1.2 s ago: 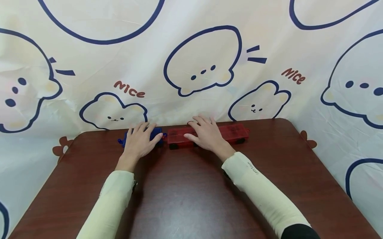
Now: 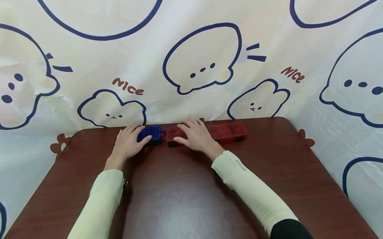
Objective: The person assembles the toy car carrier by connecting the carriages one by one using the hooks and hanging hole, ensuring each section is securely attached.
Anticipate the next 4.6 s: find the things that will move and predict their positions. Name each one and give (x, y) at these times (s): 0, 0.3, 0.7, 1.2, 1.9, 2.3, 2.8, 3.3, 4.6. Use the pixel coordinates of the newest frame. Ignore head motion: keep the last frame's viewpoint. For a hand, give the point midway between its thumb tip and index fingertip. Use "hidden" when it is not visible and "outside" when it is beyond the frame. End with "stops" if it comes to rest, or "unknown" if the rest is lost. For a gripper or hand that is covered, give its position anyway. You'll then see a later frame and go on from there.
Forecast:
left hand: (144, 131) (143, 132) (144, 133) (150, 133) (151, 134) unknown

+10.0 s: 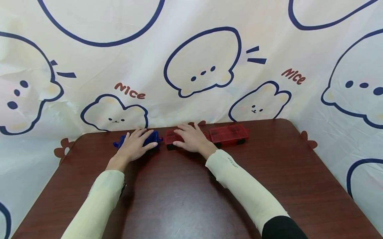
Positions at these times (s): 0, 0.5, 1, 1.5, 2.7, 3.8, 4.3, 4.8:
left hand: (151, 137) (154, 136) (158, 134) (163, 133) (170, 132) (180, 134) (182, 135) unknown
right hand: (170, 137) (171, 135) (175, 132) (181, 129) (192, 129) (203, 132) (208, 134) (209, 136)

